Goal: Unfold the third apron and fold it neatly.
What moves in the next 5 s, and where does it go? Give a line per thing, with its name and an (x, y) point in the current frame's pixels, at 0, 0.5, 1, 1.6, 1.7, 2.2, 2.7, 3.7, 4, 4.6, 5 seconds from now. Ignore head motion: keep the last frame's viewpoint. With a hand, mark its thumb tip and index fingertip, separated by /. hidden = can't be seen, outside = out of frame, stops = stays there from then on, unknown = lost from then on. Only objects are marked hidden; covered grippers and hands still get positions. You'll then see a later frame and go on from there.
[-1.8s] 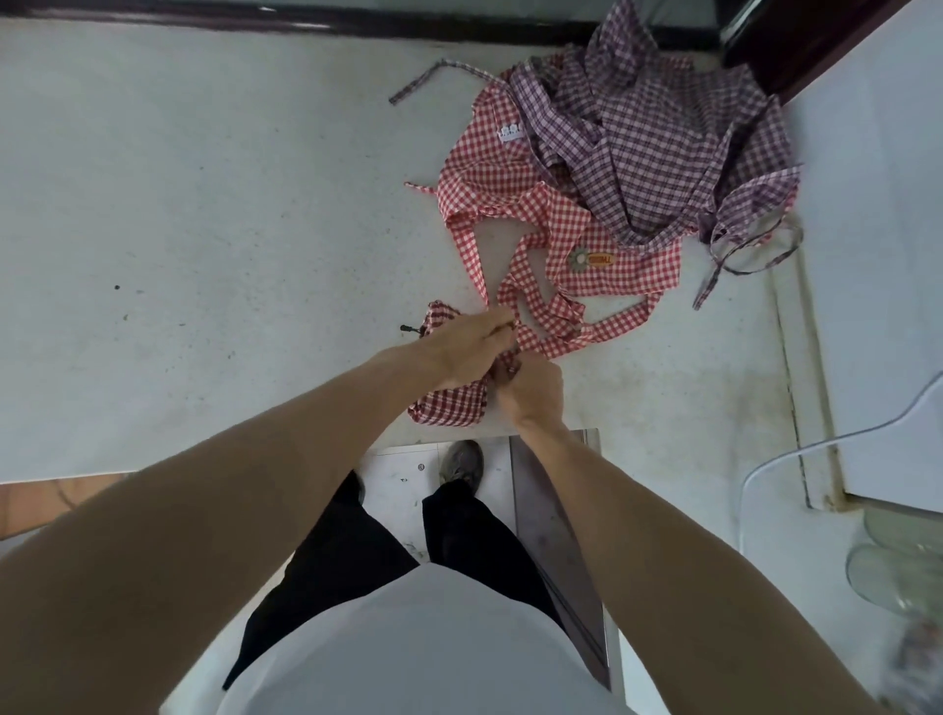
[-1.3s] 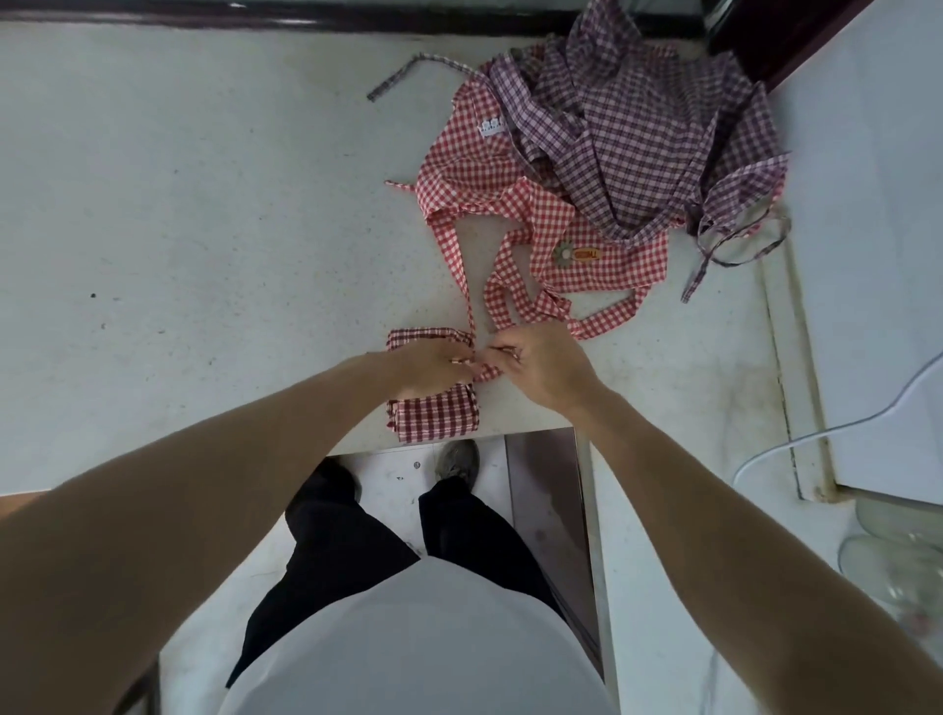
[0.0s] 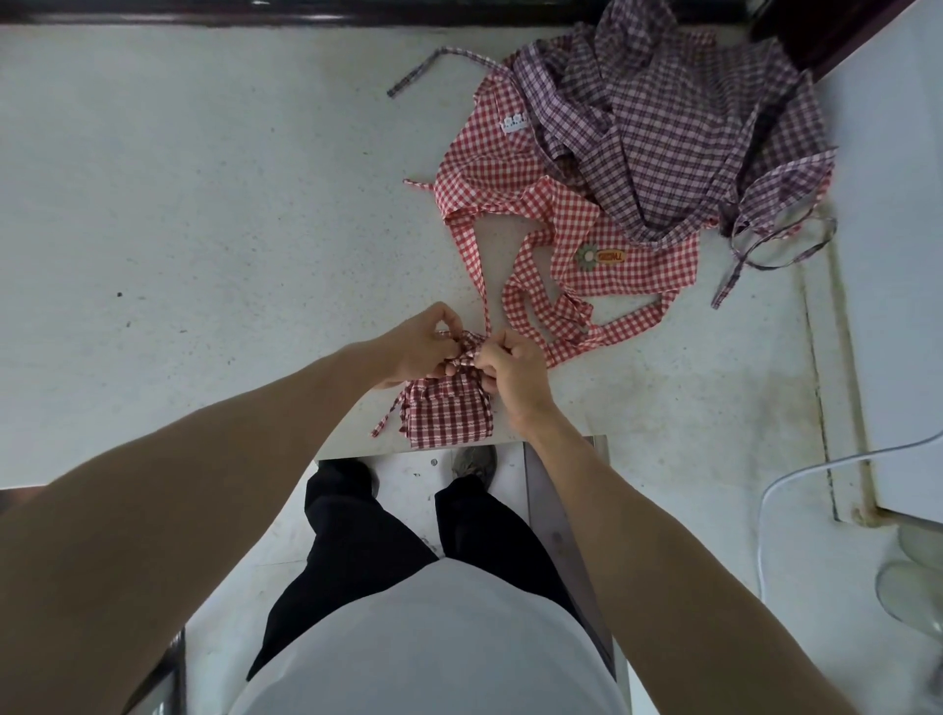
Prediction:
dark red checked apron bundle: (446, 395) (447, 397) (445, 391) (445, 393) (440, 394) (431, 396) (433, 384) (457, 386) (467, 346) (453, 363) (523, 351)
left hand: (453, 352)/(461, 340) (472, 342)/(461, 372) (440, 323)/(453, 339) (453, 332)/(440, 341) (446, 328)/(431, 348) (441, 336)/(425, 363) (429, 333)/(431, 363) (454, 304)/(465, 323) (419, 308)/(425, 311) (405, 304)/(412, 300) (526, 243)/(535, 277)
right hand: (477, 360)/(491, 363) (468, 329)/(466, 332) (473, 341)/(469, 337) (472, 345)/(468, 339) (457, 358)/(463, 343) (433, 370)/(446, 365) (422, 406)/(435, 404) (471, 346)/(472, 379) (489, 350)/(502, 376) (470, 363)/(478, 402) (561, 310)/(541, 325)

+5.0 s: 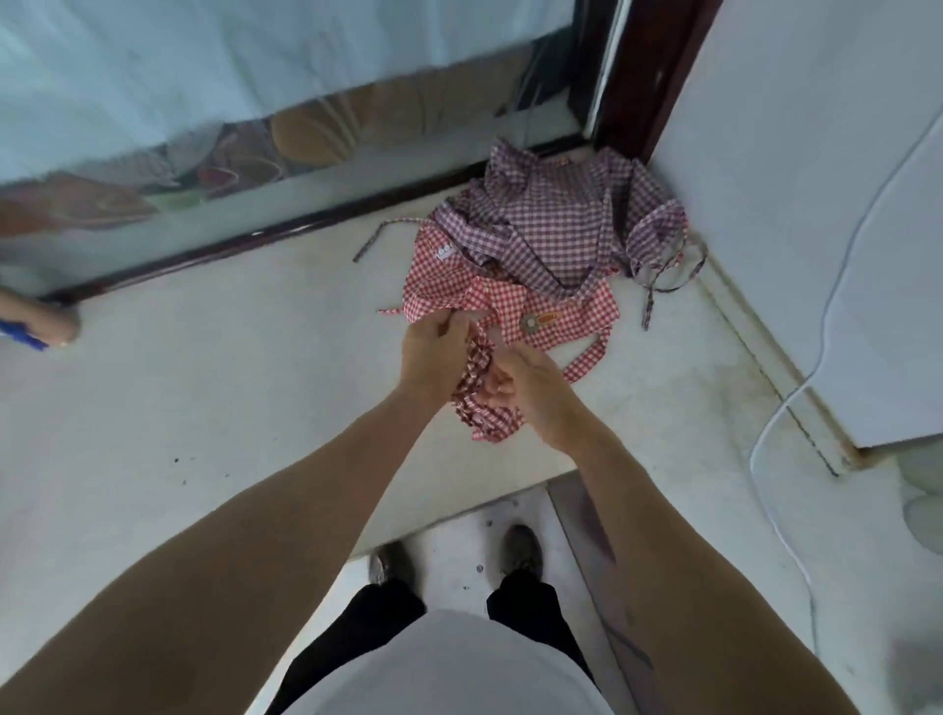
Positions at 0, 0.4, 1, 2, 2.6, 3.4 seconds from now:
dark red checked apron bundle: (479, 391) (606, 303) hidden hidden hidden hidden
left hand: (458, 318)/(472, 338) (596, 190)/(580, 232) unknown
right hand: (492, 352)/(482, 366) (664, 267)/(654, 279) unknown

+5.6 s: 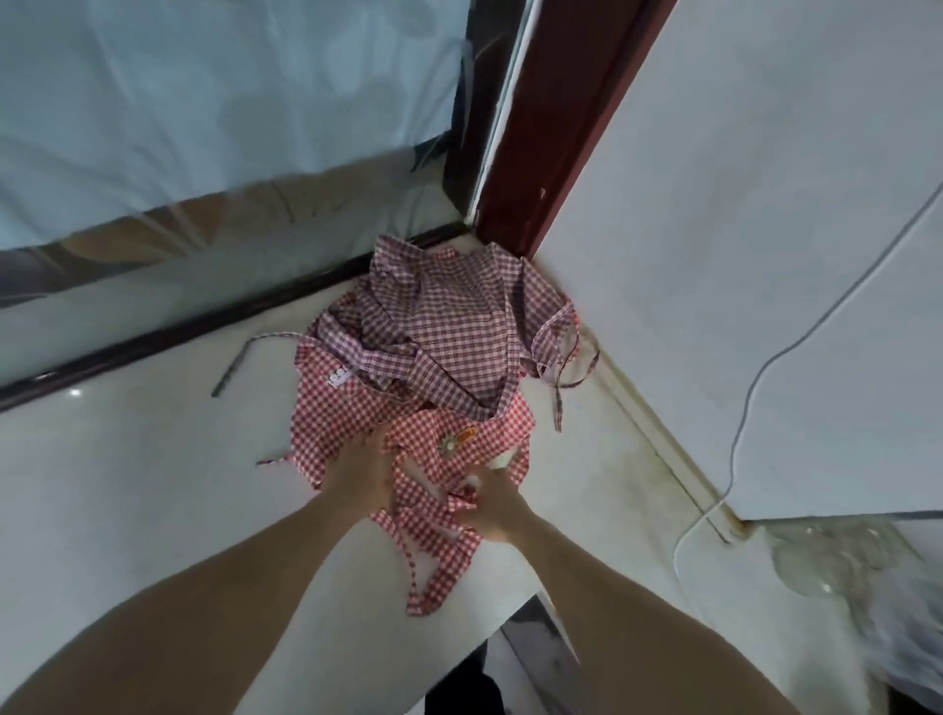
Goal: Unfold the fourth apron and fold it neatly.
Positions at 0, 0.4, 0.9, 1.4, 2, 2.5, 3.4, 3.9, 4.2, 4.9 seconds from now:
purple plaid apron: (449, 324) (434, 326) (454, 308) (517, 387) outside outside outside outside outside outside
red gingham apron: (413, 438) (393, 443) hidden hidden hidden hidden hidden hidden hidden hidden
left hand: (400, 469)/(383, 428) (378, 478)/(370, 453) (473, 349)/(391, 265) (562, 131)/(579, 182) unknown
right hand: (445, 507)/(459, 466) (477, 407)/(482, 418) (520, 263)/(512, 265) unknown

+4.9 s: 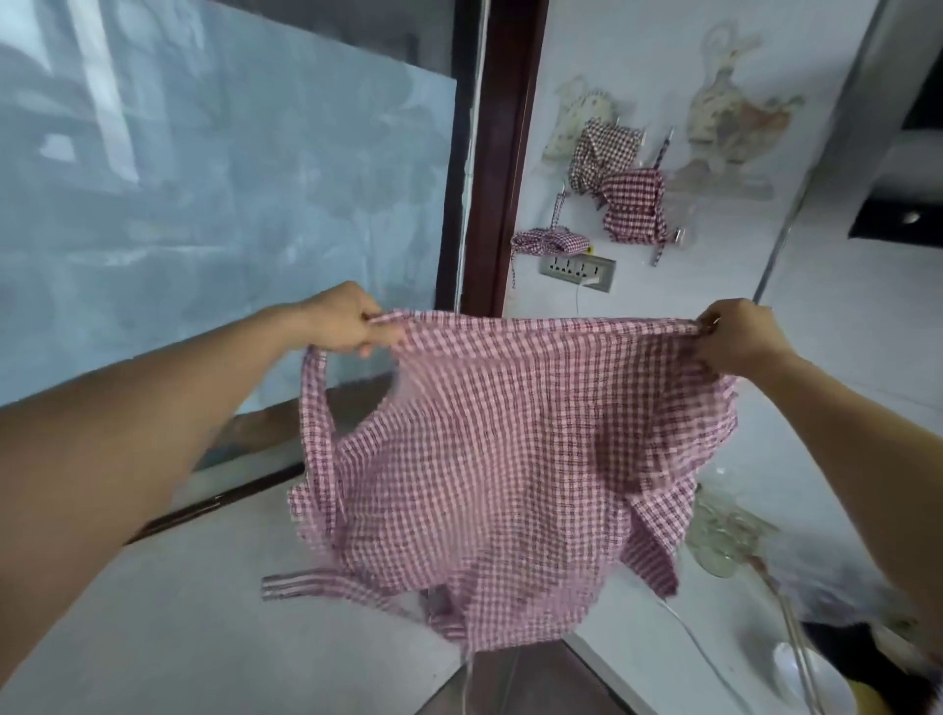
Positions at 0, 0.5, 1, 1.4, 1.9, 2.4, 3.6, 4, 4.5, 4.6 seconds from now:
purple plaid apron: (508, 472) (537, 487) (434, 561) (444, 555) (504, 568) (510, 544) (533, 498) (523, 459) (524, 468) (524, 470)
left hand: (407, 330)/(380, 341) (385, 338)/(367, 339) (530, 296)/(546, 286) (485, 273)/(484, 259) (551, 436)/(519, 420) (518, 394)/(516, 404) (486, 362)/(490, 356) (457, 258)/(472, 262) (523, 311)/(528, 270) (524, 316)/(530, 268)
right hand: (697, 337)/(696, 331) (720, 367)/(711, 365) (473, 469)/(467, 447) (515, 479)/(506, 494) (600, 274)/(568, 291) (628, 305)/(639, 324) (580, 322)/(581, 322) (630, 270)/(598, 279) (594, 311)/(556, 287) (578, 301)/(540, 287)

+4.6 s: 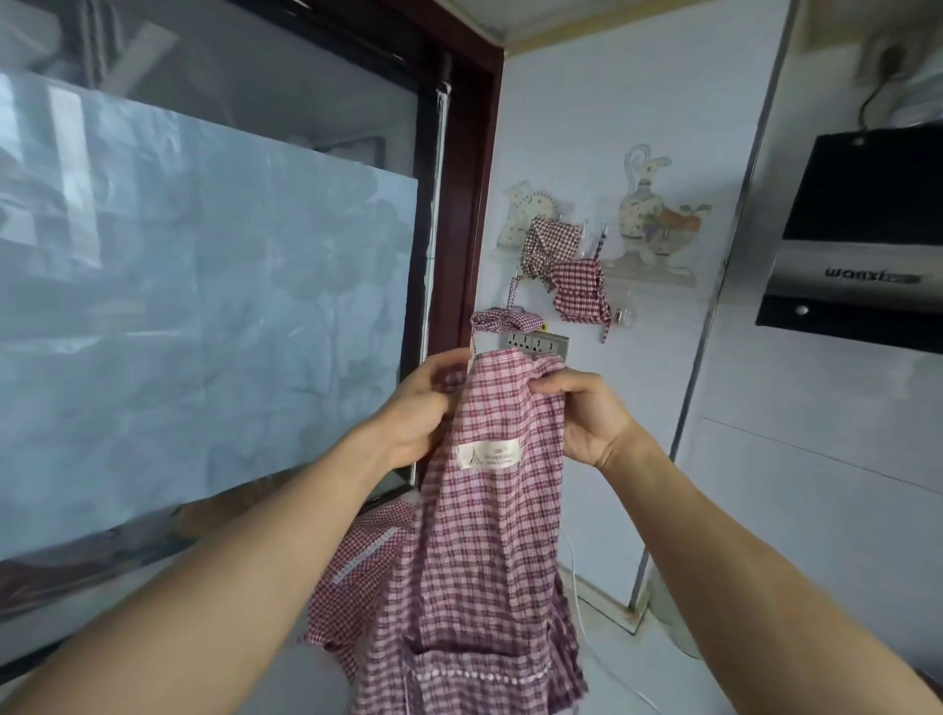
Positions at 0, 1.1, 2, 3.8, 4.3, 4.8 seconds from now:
purple plaid apron: (479, 560) (452, 549) (444, 528) (391, 555) (459, 594) (391, 649)
left hand: (476, 402)/(481, 357) (484, 369)/(478, 331) (460, 365)/(439, 330) (349, 518)/(315, 521) unknown
right hand: (523, 391)/(489, 376) (482, 360)/(474, 345) (481, 372)/(484, 349) (559, 413)/(557, 420) (608, 447)/(606, 456) (537, 517)/(538, 521)

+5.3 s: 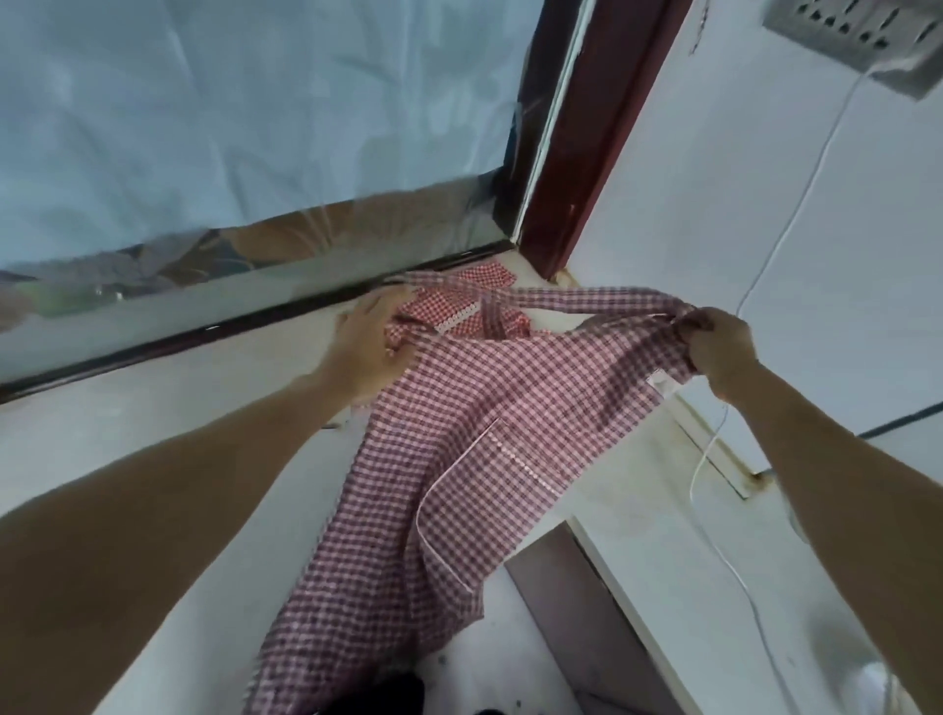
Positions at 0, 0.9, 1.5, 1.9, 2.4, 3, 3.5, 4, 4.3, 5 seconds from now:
purple plaid apron: (479, 457) (487, 494) (489, 490) (463, 495) (444, 493) (425, 517) (392, 511) (374, 497) (374, 485) (375, 535)
left hand: (411, 345)/(409, 306) (388, 499)/(411, 548) (402, 529)/(402, 527) (344, 520)/(340, 522) (210, 481)/(189, 472) (277, 529)/(270, 534) (190, 548)/(172, 571) (164, 496)/(164, 506) (165, 471)/(155, 496) (154, 594)/(125, 554)
right hand: (683, 335)/(674, 329) (455, 480)/(463, 415) (456, 456)/(469, 451) (434, 460)/(466, 449) (444, 455)/(482, 443) (411, 489)/(407, 452) (420, 444)/(412, 420) (391, 446)/(381, 432) (390, 397)/(400, 393) (414, 500)/(421, 481)

